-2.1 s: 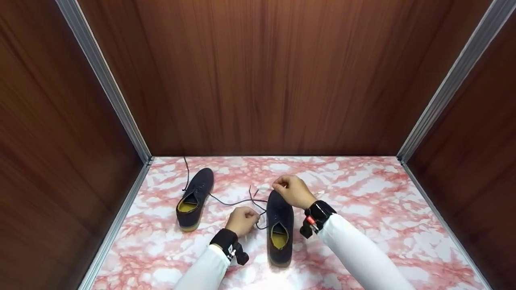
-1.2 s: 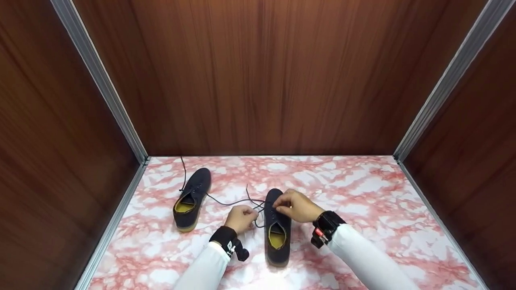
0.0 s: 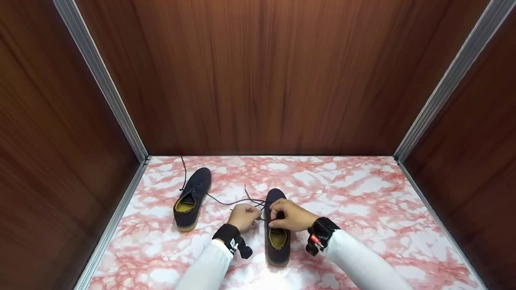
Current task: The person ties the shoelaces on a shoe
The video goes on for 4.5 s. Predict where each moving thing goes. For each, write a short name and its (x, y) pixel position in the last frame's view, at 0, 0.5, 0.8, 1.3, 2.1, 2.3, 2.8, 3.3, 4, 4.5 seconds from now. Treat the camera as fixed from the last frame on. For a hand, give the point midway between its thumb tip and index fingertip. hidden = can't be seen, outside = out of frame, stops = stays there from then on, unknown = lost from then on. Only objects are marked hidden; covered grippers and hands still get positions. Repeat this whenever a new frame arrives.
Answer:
dark shoelace: (264, 212) (265, 212) (264, 212) (265, 211) (265, 211) (265, 211) (266, 209) (266, 209) (268, 214) (277, 215)
left hand: (264, 212) (262, 210) (256, 205) (256, 203) (258, 210) (258, 209) (259, 211) (259, 210) (264, 214) (279, 219)
right hand: (276, 221) (278, 214) (279, 212) (281, 212) (281, 210) (281, 208) (285, 203) (289, 202) stops

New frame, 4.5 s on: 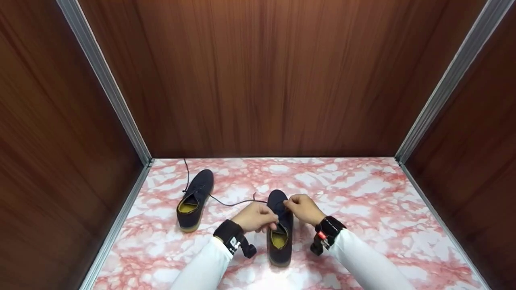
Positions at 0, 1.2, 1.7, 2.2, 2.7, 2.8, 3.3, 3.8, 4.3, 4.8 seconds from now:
left hand: (281, 219) (282, 208) (284, 210) (278, 210) (277, 208) (278, 205) (272, 204) (270, 206) (274, 210) (274, 216)
right hand: (291, 204) (291, 202) (292, 199) (295, 201) (290, 214) (288, 217) (286, 226) (289, 221) (290, 217) (289, 217)

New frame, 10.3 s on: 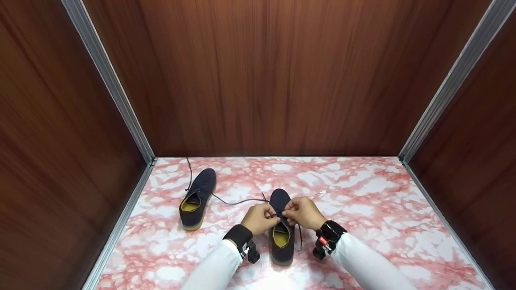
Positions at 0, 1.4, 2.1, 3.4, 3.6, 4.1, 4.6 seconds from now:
right hand: (288, 211) (289, 211) (289, 212) (295, 213) (294, 216) (292, 223) (291, 225)

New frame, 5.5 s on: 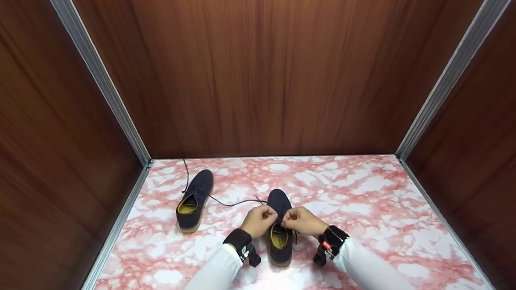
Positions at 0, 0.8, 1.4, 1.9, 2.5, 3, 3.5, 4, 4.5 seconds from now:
left hand: (281, 214) (271, 208) (263, 211) (263, 214) (272, 208) (267, 216) (264, 215) (255, 217) (254, 219)
right hand: (287, 223) (295, 210) (304, 205) (304, 206) (304, 207) (308, 208) (314, 211) (319, 210) (319, 208)

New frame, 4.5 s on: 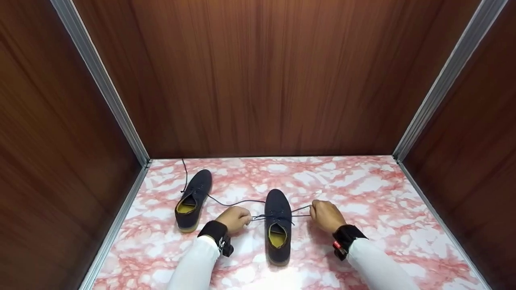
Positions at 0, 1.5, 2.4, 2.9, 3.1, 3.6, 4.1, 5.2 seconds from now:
navy shoe with yellow lining: (278, 227) (278, 227) (278, 226) (279, 226) (281, 221) (293, 193) (296, 180) (293, 185)
dark shoelace: (279, 217) (279, 217) (279, 217) (279, 217) (281, 213) (296, 191) (297, 178) (295, 177)
left hand: (252, 219) (259, 223) (272, 229) (281, 230) (284, 227) (297, 203) (298, 188) (278, 189)
right hand: (317, 208) (312, 216) (293, 228) (292, 233) (295, 229) (307, 202) (310, 186) (305, 184)

